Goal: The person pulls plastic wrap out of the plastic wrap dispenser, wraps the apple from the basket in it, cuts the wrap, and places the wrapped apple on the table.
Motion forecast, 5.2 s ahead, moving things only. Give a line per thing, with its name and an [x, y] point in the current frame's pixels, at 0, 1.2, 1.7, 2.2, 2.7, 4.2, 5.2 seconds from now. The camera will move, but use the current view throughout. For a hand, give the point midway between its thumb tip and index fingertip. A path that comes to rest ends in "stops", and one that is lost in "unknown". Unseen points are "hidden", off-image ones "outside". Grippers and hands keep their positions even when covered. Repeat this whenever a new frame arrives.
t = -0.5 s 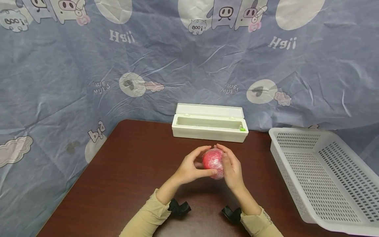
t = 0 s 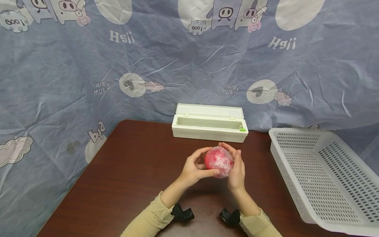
red apple in plastic wrap: [219, 162] [217, 159] [216, 157] [216, 157] [215, 159] [216, 155] [214, 154]
left hand: [220, 160] [217, 156] [217, 155] [216, 154] [214, 155] [213, 157] [210, 154]
right hand: [234, 147] [231, 147] [230, 147] [225, 151] [224, 157] stops

